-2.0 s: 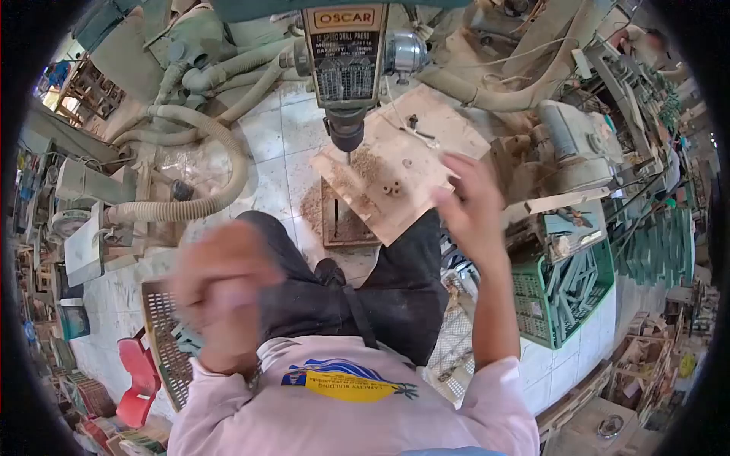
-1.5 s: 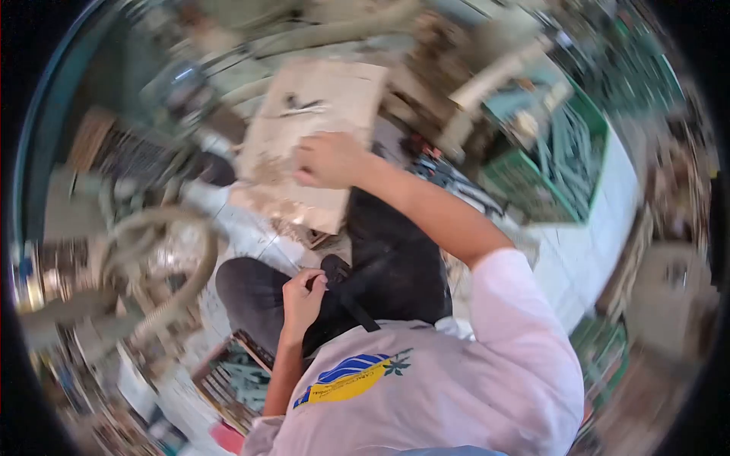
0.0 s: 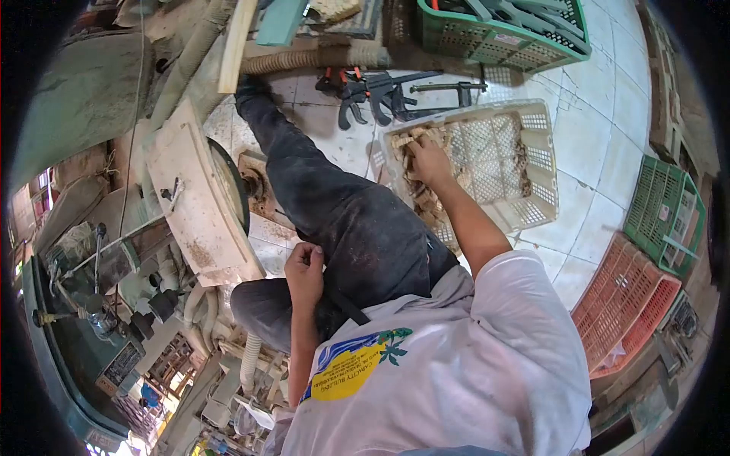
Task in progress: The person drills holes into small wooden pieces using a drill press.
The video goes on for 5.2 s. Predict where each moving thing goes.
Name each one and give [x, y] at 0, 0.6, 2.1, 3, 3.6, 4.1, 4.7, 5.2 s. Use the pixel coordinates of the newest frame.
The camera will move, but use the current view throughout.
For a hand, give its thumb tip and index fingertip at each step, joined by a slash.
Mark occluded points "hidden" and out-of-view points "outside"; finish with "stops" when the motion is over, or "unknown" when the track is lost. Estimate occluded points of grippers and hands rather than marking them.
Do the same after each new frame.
small round wooden piece: hidden hidden hidden [193, 268] [210, 282] [226, 263] [238, 263] [252, 299]
left hand: [317, 247]/[319, 252] [321, 214]/[333, 199] [179, 217]/[193, 216] [177, 267]/[183, 255] [194, 278]/[207, 263] [222, 266]/[226, 258] [227, 264]/[225, 259] [248, 296]/[255, 293]
right hand: [416, 156]/[414, 151] [396, 154]/[393, 148] [187, 184]/[190, 176] [190, 261]/[190, 249] [198, 278]/[185, 267] [209, 219]/[208, 210] [270, 302]/[267, 305] [255, 308]/[242, 298]

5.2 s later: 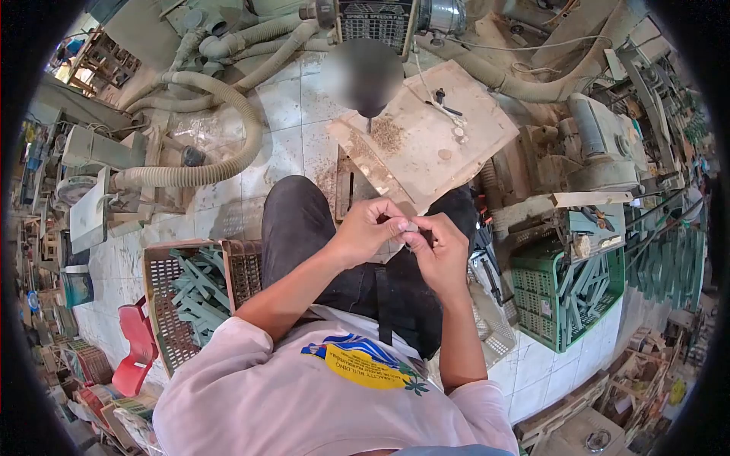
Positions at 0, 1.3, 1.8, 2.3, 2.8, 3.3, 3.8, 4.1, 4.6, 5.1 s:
small round wooden piece: [408, 227] [392, 161] [387, 184] [378, 198] [369, 145] [364, 144] [368, 140] stops
left hand: [406, 220]/[404, 225] [395, 166]/[390, 154] [379, 183]/[386, 185] [372, 191]/[372, 194] [368, 151]/[361, 141] [367, 151]/[358, 144] [374, 149]/[357, 133] [373, 144]/[361, 131] stops
right hand: [407, 235]/[413, 219] [428, 146]/[425, 134] [388, 186]/[391, 175] [377, 204]/[385, 187] [450, 152]/[457, 147] [470, 147]/[476, 143] [604, 126]/[588, 104] unknown

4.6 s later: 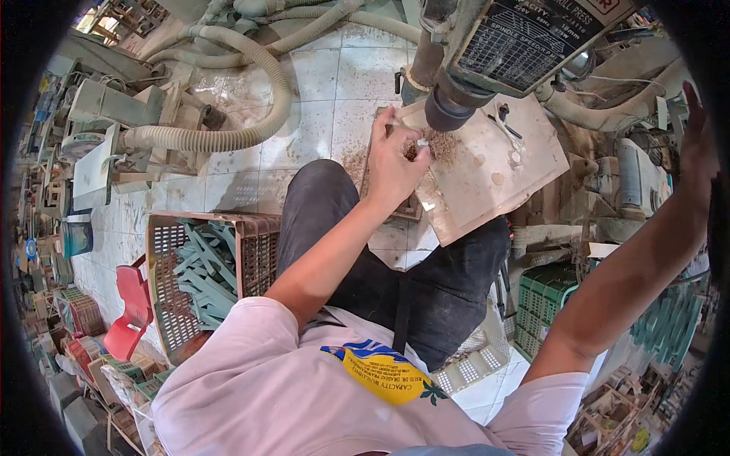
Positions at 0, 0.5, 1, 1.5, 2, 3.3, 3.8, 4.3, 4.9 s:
drill press feed lever: hidden [649, 65] [653, 92] [652, 94] [651, 100] [649, 99] [647, 110] [636, 123] [529, 69]
small round wooden piece: [422, 144] [422, 144] [423, 144] [421, 145] [422, 145] [423, 144] [424, 146] [425, 147] [432, 194]
left hand: [424, 150]/[417, 137] [424, 152]/[418, 139] [423, 151]/[419, 138] [424, 151]/[418, 138] [424, 151]/[418, 140] [422, 149]/[417, 141] [424, 152]/[418, 140] [425, 153]/[417, 141] [426, 195]/[428, 182]

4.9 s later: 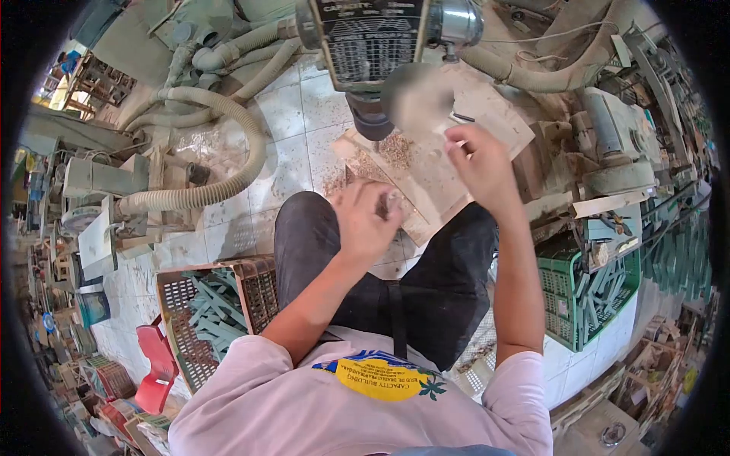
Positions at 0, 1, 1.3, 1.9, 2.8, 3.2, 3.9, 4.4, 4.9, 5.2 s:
drill press feed lever: [449, 51] hidden hidden hidden hidden hidden [562, 2] [569, 17] [570, 25] [565, 19]
small round wooden piece: hidden hidden [464, 178] [417, 222] [377, 156] stops
left hand: [389, 202]/[386, 189] [442, 178]/[450, 166] [451, 184]/[455, 171] [414, 229]/[416, 218] [379, 168]/[367, 153] [377, 162]/[369, 153] stops
right hand: [450, 145]/[449, 134] [499, 340]/[501, 340] [517, 290]/[520, 285] [418, 231]/[423, 221] [674, 150]/[660, 110] unknown

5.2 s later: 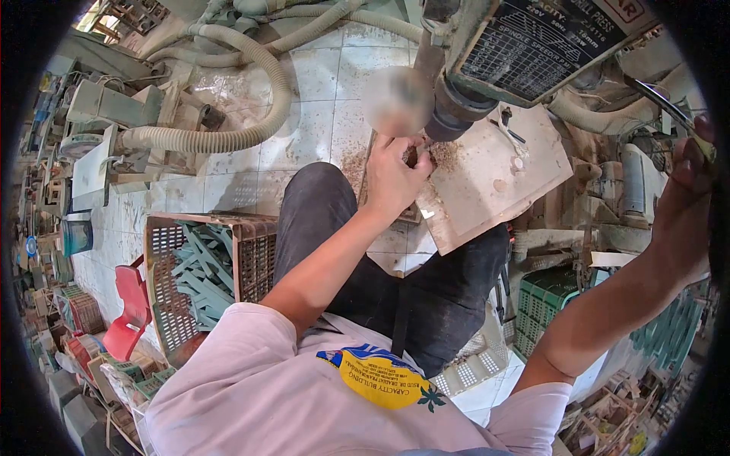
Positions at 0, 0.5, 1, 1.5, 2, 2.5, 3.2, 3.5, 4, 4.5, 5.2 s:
drill press feed lever: [666, 106] [663, 112] [661, 121] [654, 128] [652, 118] [614, 86] [556, 54] [556, 54] hidden hidden hidden
small round wooden piece: [423, 149] [423, 150] [423, 150] [424, 148] [424, 151] [455, 233] hidden hidden hidden hidden hidden
small round wooden piece: [500, 186] [500, 186] [500, 186] [500, 186] [500, 186] [500, 186] [500, 189] [513, 230] [458, 251] [422, 162] [424, 156]
left hand: [422, 155]/[417, 144] [421, 155]/[418, 144] [423, 157]/[416, 145] [424, 158]/[417, 146] [424, 157]/[419, 144] [446, 239]/[449, 222] [504, 199]/[513, 180] [515, 241]/[520, 225] [456, 257]/[458, 248] [418, 166]/[413, 153] [421, 164]/[417, 151]

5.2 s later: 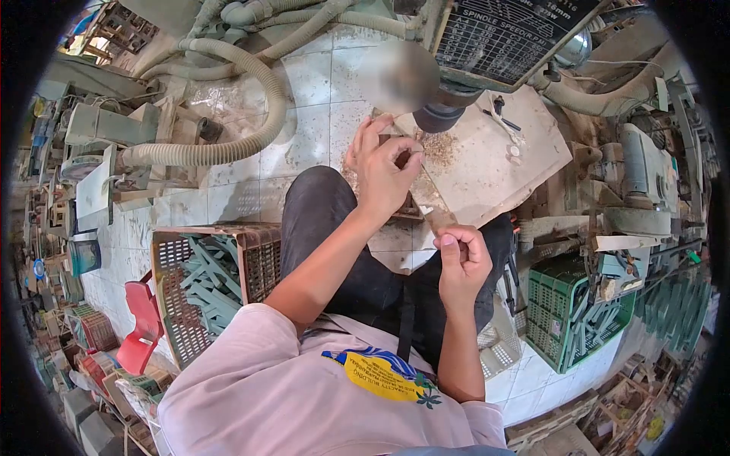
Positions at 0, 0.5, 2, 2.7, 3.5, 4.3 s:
drill press feed lever: hidden hidden [655, 80] [653, 86] [642, 104] hidden
small round wooden piece: [419, 152] [418, 148] [417, 147] [418, 145] [418, 146] [426, 206]
left hand: [416, 160]/[411, 147] [419, 152]/[412, 142] [417, 152]/[411, 142] [419, 153]/[413, 141] [417, 152]/[411, 142] [419, 208]/[422, 197]
right hand: [444, 233]/[445, 232] [595, 221]/[589, 210] unknown

